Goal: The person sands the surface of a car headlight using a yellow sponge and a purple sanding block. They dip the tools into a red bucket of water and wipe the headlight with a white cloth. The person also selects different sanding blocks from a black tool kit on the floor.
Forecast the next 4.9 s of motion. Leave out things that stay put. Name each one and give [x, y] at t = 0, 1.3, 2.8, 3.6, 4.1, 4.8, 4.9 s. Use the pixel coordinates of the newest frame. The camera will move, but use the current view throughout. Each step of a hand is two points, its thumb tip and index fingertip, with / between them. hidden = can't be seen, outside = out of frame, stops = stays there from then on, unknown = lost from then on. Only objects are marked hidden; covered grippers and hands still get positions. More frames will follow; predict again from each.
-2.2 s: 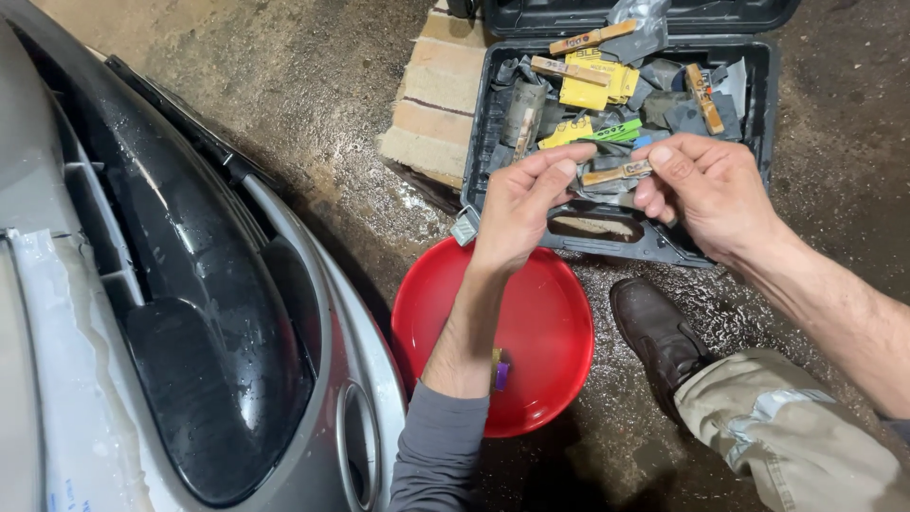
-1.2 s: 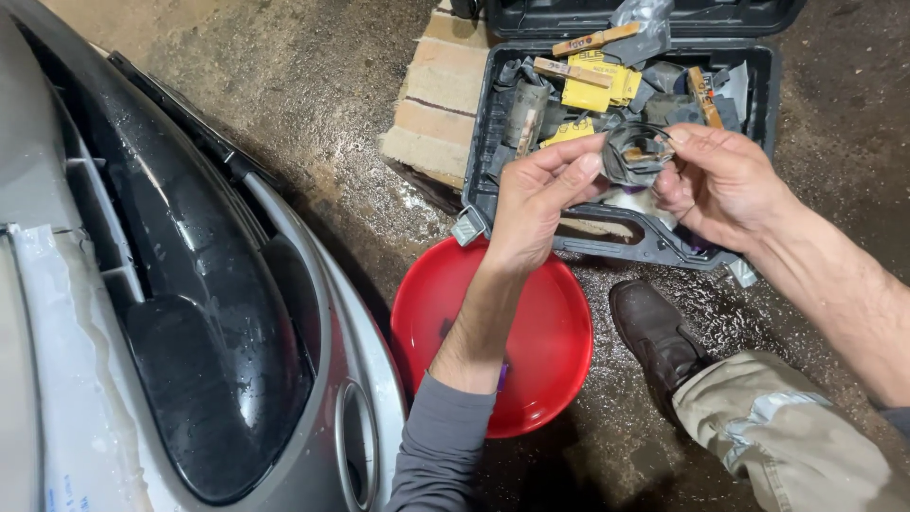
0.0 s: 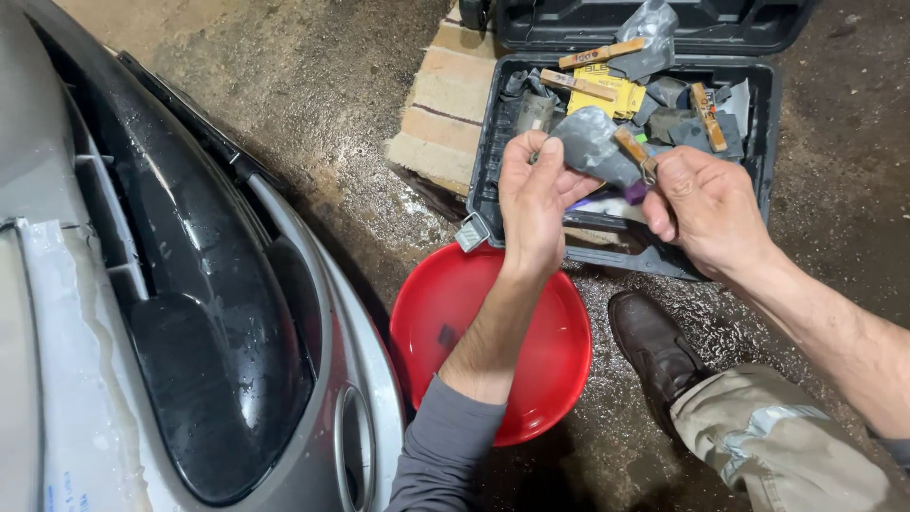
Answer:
wooden clothespin with sandpaper bundle: [623, 151] [635, 152] [653, 131] [656, 123] [656, 123] hidden hidden
small gray sandpaper piece: hidden hidden [537, 145] [606, 181] [597, 191] [520, 345] [515, 353]
purple sanding block: [506, 380] [506, 380] [506, 380] [506, 380] [506, 380] [488, 363] [483, 355]
left hand: [552, 143]/[548, 149] [577, 143]/[582, 147] [518, 138]/[525, 150] [596, 184]/[603, 143] [592, 196]/[592, 157] [483, 361]/[481, 353] [475, 351]/[473, 344]
right hand: [665, 157]/[651, 189] [666, 150]/[653, 188] [674, 121]/[683, 113] [645, 182]/[642, 180] [656, 178]/[624, 176] [523, 345]/[528, 339] [515, 353]/[517, 347]

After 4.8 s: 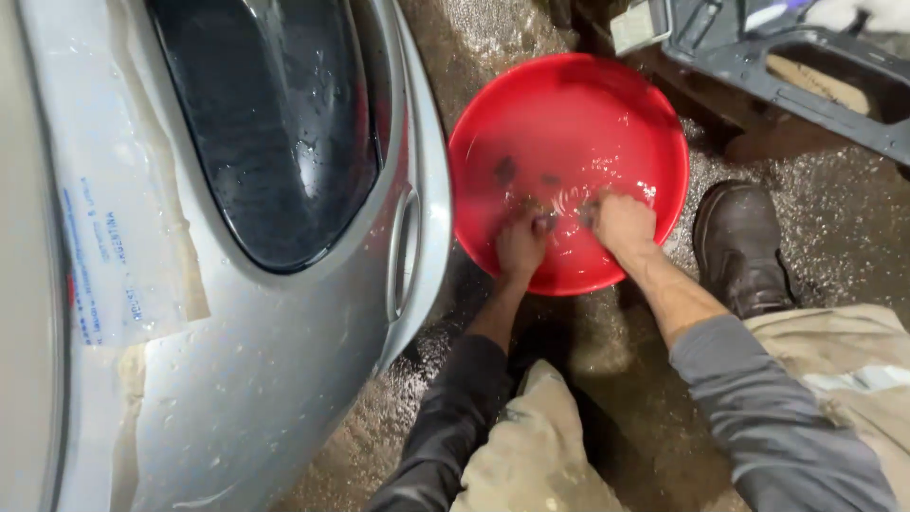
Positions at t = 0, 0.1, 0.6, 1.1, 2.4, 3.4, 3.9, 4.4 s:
small gray sandpaper piece: [587, 215] [579, 221] [566, 202] [568, 205] [566, 216] [589, 214] [575, 216] hidden
purple sanding block: [545, 223] [543, 213] [554, 188] [564, 192] [562, 202] [581, 214] [568, 216] [144, 280]
yellow sponge: [730, 254] [730, 254] [730, 254] [730, 254] [730, 254] [549, 205] [550, 186] [550, 186]
left hand: [542, 220]/[541, 211] [537, 207]/[536, 199] [544, 196]/[552, 178] [555, 199]/[556, 184] [556, 209]/[557, 201] [568, 227]/[562, 209] [563, 237]/[549, 229] outside
right hand: [591, 216]/[598, 210] [580, 222]/[584, 216] [569, 204]/[572, 187] [566, 206]/[571, 179] [569, 204]/[573, 199] [576, 224]/[588, 215] [591, 238]/[603, 221] [302, 174]/[317, 128]

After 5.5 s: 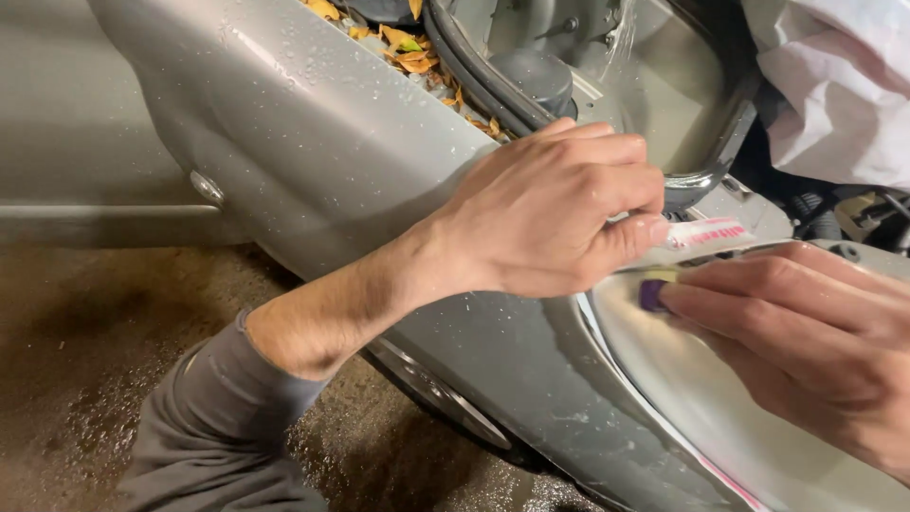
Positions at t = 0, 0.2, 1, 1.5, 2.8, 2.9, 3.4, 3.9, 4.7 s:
small gray sandpaper piece: hidden hidden hidden hidden [758, 313] [843, 379] outside [862, 315] outside
purple sanding block: [654, 294] [608, 280] [677, 284] [734, 279] [758, 313] [840, 377] outside [862, 315] outside
left hand: [667, 225]/[634, 226] [657, 208]/[606, 224] [680, 205]/[622, 216] [672, 212]/[622, 218] [721, 208]/[651, 243] [727, 206]/[663, 258] [574, 422]/[553, 382] unknown
right hand: [674, 311]/[658, 295] [648, 296]/[622, 285] [679, 316]/[677, 298] [722, 301]/[730, 292] [780, 353]/[787, 363] [857, 399]/[849, 386] outside [886, 344]/[887, 339] outside

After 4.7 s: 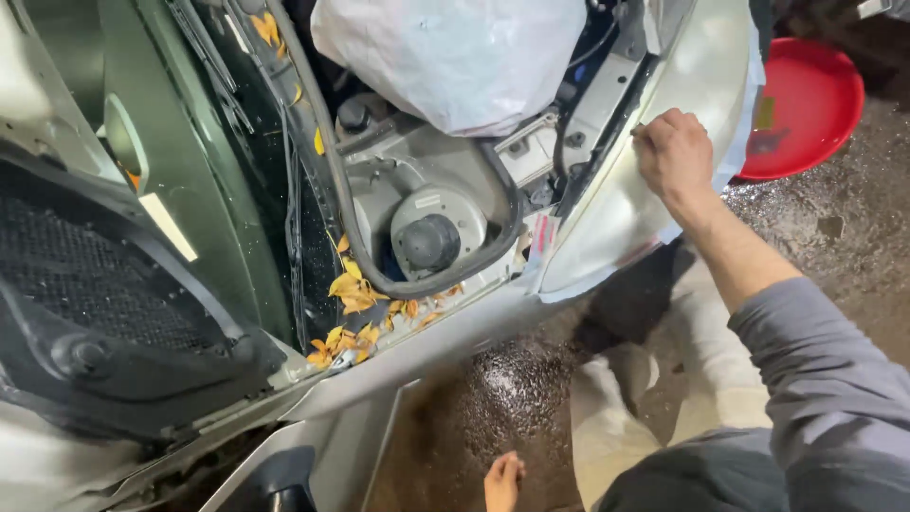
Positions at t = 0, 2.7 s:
small gray sandpaper piece: [638, 132] [590, 185]
purple sanding block: [638, 132] [591, 184]
left hand: [516, 450]/[522, 451] [501, 402]/[503, 403]
right hand: [633, 134]/[647, 146] [590, 193]/[602, 201]

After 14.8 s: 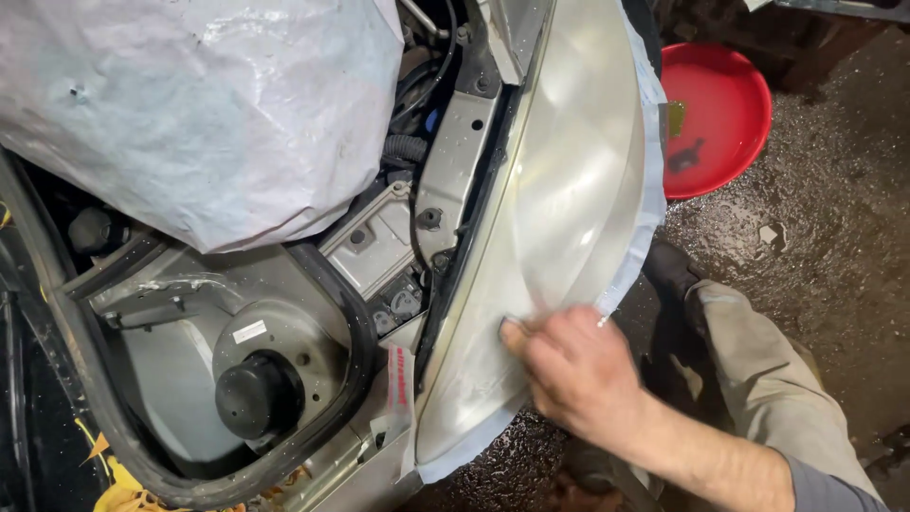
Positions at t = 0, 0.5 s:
small gray sandpaper piece: [510, 329] [564, 98]
purple sanding block: [509, 327] [562, 97]
right hand: [517, 338]/[519, 330] [567, 114]/[568, 103]

